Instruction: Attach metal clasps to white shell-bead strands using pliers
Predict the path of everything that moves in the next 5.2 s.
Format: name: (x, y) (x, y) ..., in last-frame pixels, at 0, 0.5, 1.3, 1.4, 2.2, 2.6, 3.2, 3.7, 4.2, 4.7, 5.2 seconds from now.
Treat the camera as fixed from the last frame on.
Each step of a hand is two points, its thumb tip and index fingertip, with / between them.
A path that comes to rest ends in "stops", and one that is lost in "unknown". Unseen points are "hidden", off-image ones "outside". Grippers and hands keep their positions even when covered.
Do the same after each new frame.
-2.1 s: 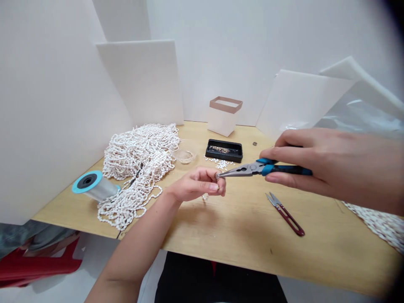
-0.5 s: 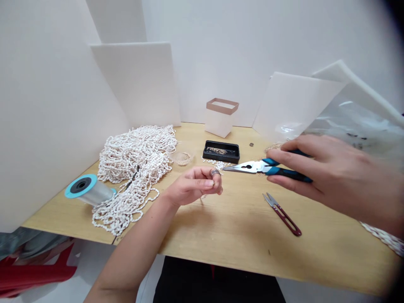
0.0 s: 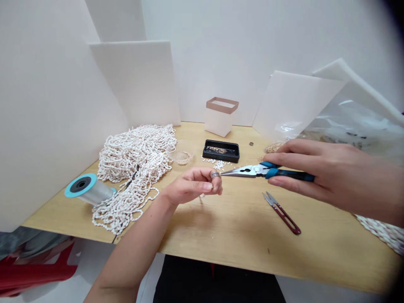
blue and black long-nose pliers: (262, 171) (257, 171) (250, 171) (249, 172) (254, 169) (256, 167) (256, 169) (249, 172) (246, 171) stops
white shell-bead strand: (202, 198) (202, 200) (200, 201) (200, 201) (204, 201) (209, 199) (207, 200) (203, 187) stops
left hand: (212, 187)/(212, 191) (211, 188)/(211, 193) (201, 185)/(198, 190) (202, 185)/(199, 190) (213, 182)/(212, 187) (213, 175)/(208, 181) (211, 179)/(207, 186) (214, 164)/(212, 166) (214, 165)/(212, 167) (215, 165)/(214, 168) (215, 167)/(213, 170)

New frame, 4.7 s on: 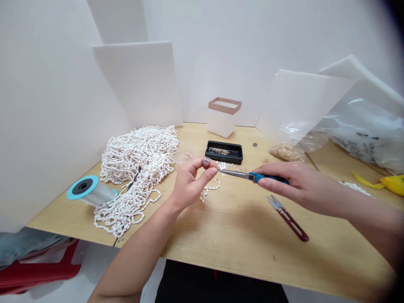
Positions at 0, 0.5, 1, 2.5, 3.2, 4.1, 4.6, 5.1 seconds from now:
blue and black long-nose pliers: (251, 177) (251, 178) (252, 180) (251, 174) (240, 207) (238, 219) stops
white shell-bead strand: (205, 191) (206, 191) (204, 191) (207, 193) (211, 189) (219, 185) stops
left hand: (218, 169)/(216, 171) (218, 171)/(216, 174) (220, 171)/(216, 175) (220, 168)/(216, 168) (215, 165)/(212, 165) (212, 160)/(209, 161) (214, 163)/(212, 164) (215, 163)/(212, 164)
right hand: (257, 185)/(251, 186) (260, 185)/(255, 189) (258, 183)/(257, 194) (258, 184)/(260, 175) (244, 213)/(245, 205) (265, 153)/(268, 154) (252, 157)/(252, 154) (260, 142)/(260, 146)

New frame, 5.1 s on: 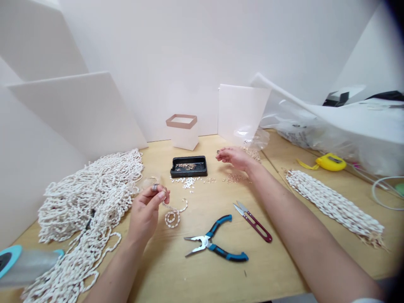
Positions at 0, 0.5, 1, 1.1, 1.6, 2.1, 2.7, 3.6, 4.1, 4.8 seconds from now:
blue and black long-nose pliers: (208, 242) (208, 242) (208, 242) (208, 242) (208, 242) (208, 242) (208, 242) (208, 246) (204, 177) (207, 177)
white shell-bead strand: (172, 216) (164, 218) (156, 222) (154, 222) (153, 224) stops
small gold extender chain: (218, 157) (198, 168) (162, 170) (162, 171) (164, 170) (166, 168) (165, 169) (158, 180) hidden hidden
left hand: (164, 193)/(163, 193) (165, 179)/(164, 181) (165, 169)/(166, 171) (165, 170)/(166, 172) (165, 170)/(165, 174) (167, 170)/(168, 175) (165, 168)/(165, 171) (160, 168)/(160, 170) (164, 172)/(164, 174) (166, 176)/(166, 178)
right hand: (216, 153)/(218, 157) (197, 159)/(199, 160) (167, 167)/(171, 173) (166, 169)/(171, 175) (164, 170)/(169, 173) (167, 168)/(170, 172) (166, 168)/(167, 174) (215, 249)/(208, 238) (214, 188)/(207, 169) (218, 186)/(207, 169)

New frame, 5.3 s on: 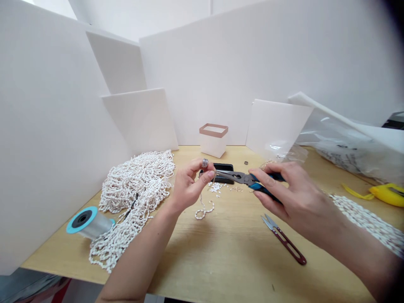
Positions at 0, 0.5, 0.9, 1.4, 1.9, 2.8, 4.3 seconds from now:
blue and black long-nose pliers: (249, 179) (246, 181) (246, 180) (245, 182) (248, 181) (248, 183) (231, 235)
right hand: (259, 190)/(251, 173) (255, 191)/(246, 177) (253, 190)/(243, 179) (252, 192)/(244, 178) (258, 192)/(250, 177) (255, 194)/(247, 181) (243, 242)/(230, 229)

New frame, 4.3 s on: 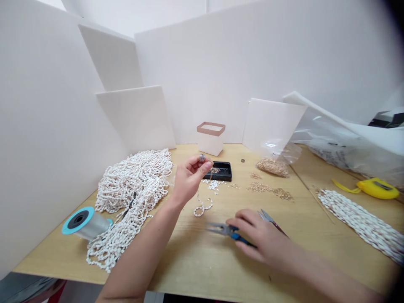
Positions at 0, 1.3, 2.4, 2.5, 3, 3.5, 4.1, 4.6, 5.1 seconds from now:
blue and black long-nose pliers: (230, 231) (245, 241) stops
white shell-bead strand: (201, 205) (202, 205) (206, 209) (206, 212) (205, 218) (206, 211) (207, 207) stops
small gold extender chain: (210, 176) (205, 174) (221, 168) (221, 170) (222, 184) hidden hidden hidden hidden
left hand: (214, 163)/(211, 167) (210, 161)/(208, 163) (222, 168)/(224, 173) (221, 170)/(223, 177) (218, 182)/(214, 189) (227, 188)/(227, 192) (230, 184)/(226, 186) (224, 180)/(219, 184) (220, 184)/(216, 189)
right hand: (241, 236)/(229, 225) (233, 214)/(231, 209) (226, 168)/(226, 173) (225, 171)/(226, 175) (230, 188)/(230, 188) (230, 192)/(225, 195) (228, 185)/(226, 184) (239, 177)/(235, 176) (250, 182)/(247, 183)

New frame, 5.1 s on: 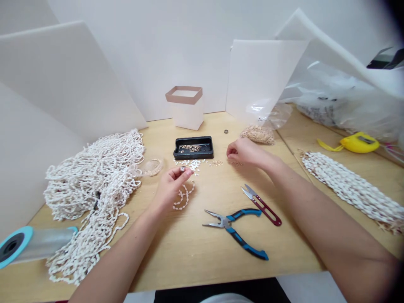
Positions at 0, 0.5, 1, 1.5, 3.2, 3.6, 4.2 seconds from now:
left hand: (194, 171)/(193, 175) (196, 173)/(194, 178) (198, 176)/(195, 183) stops
right hand: (232, 158)/(229, 159) (208, 172)/(209, 169) (198, 179)/(194, 180) (199, 180)/(202, 182) unknown

